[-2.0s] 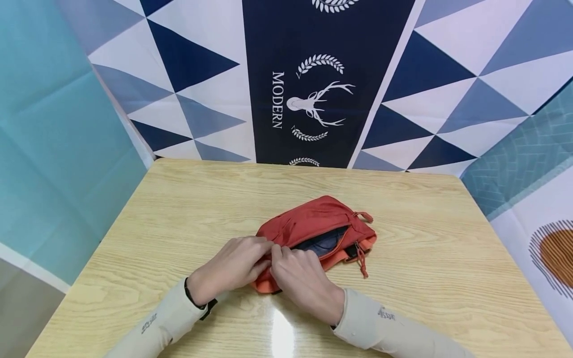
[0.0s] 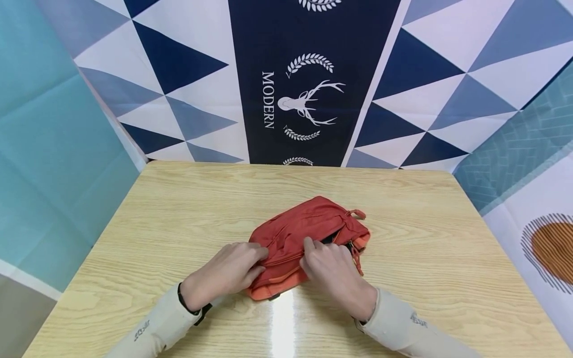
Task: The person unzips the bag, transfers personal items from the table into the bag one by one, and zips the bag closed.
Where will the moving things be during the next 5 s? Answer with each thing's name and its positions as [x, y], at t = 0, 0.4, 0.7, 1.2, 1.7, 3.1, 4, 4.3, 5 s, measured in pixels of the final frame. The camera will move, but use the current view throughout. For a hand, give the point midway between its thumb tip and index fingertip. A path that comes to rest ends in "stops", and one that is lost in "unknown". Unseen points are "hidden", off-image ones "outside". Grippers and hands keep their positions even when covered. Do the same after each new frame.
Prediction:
left hand: [271, 269] [270, 269] [272, 270] [271, 269] [271, 270] [288, 233] [295, 235] [289, 209] [280, 242]
right hand: [322, 257] [333, 253] [347, 247] [355, 238] [362, 229] [302, 282] [342, 257] [340, 273] [366, 253]

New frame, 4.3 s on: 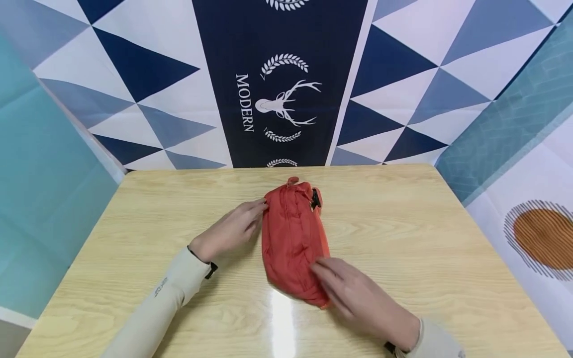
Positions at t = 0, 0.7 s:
red waist bag: [293, 242] [292, 228]
left hand: [272, 212] [264, 246]
right hand: [324, 275] [352, 252]

